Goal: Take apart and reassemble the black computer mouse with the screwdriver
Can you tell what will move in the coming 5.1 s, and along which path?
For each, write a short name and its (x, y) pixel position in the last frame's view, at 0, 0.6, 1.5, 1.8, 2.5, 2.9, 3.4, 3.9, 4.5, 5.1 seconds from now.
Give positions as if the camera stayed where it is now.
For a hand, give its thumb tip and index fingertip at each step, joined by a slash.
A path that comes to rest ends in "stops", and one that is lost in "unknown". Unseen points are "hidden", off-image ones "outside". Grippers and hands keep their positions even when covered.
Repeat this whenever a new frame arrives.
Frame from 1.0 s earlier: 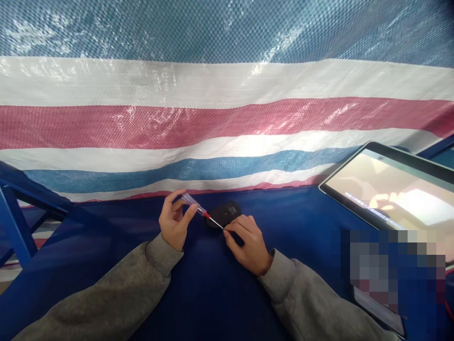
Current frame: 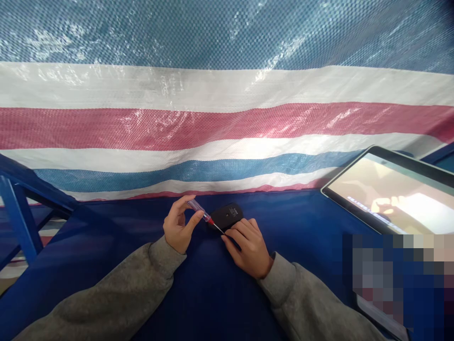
screwdriver with clear purple and red handle: (204, 214) (203, 194) (210, 197) (219, 192) (206, 196) (207, 197) (211, 195) (210, 197) (206, 197) (209, 193)
left hand: (201, 212)/(193, 196) (199, 189)/(194, 173) (216, 197)/(223, 187) (219, 191)/(221, 185) (203, 175)/(212, 187) (212, 181)/(210, 187) (211, 179)/(217, 196) (212, 179)/(211, 190) (209, 182)/(206, 188) (209, 180)/(211, 189)
right hand: (226, 235)/(224, 236) (223, 234)/(220, 217) stops

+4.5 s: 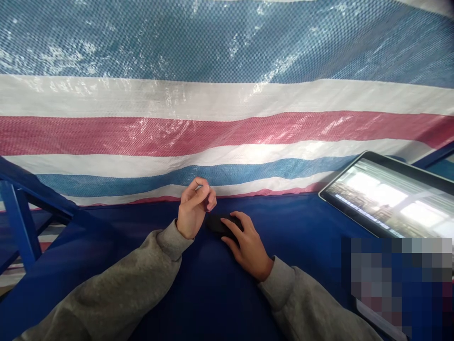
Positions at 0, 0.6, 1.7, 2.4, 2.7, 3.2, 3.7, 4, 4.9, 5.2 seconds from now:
left hand: (209, 187)/(206, 193) (210, 184)/(211, 193) (206, 183)/(211, 192) (204, 180)/(213, 193) (209, 184)/(212, 193) (205, 182)/(213, 194) (205, 180)/(214, 194) (210, 183)/(216, 192) (208, 183)/(212, 190) (204, 179)/(213, 194)

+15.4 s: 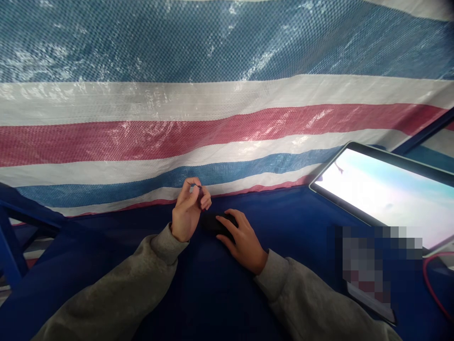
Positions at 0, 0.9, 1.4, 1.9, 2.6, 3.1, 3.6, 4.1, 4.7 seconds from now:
screwdriver with clear purple and red handle: (199, 196) (202, 198) (200, 197) (193, 191) hidden hidden (208, 207) stops
left hand: (197, 184)/(203, 189) (198, 184)/(208, 191) (194, 182)/(206, 191) (191, 177)/(197, 181) unknown
right hand: (220, 233)/(216, 217) (220, 233)/(216, 217) (220, 233)/(216, 217) (220, 233)/(217, 218) (225, 235)/(218, 216) (225, 225)/(223, 213) (230, 221)/(225, 215) stops

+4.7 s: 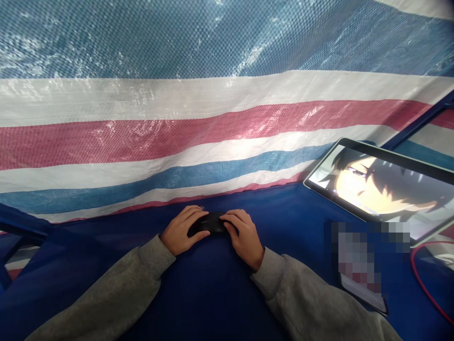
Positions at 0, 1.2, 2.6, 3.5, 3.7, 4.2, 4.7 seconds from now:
left hand: (208, 233)/(210, 215) (210, 233)/(209, 213) (208, 231)/(209, 215) (208, 231)/(209, 214) (208, 230)/(208, 212) (203, 219)/(204, 211) (201, 216)/(203, 213)
right hand: (228, 221)/(219, 220) (228, 221)/(219, 220) (228, 221)/(220, 219) (224, 232)/(219, 214) (221, 228)/(219, 213) (223, 222)/(222, 209) (217, 236)/(213, 216)

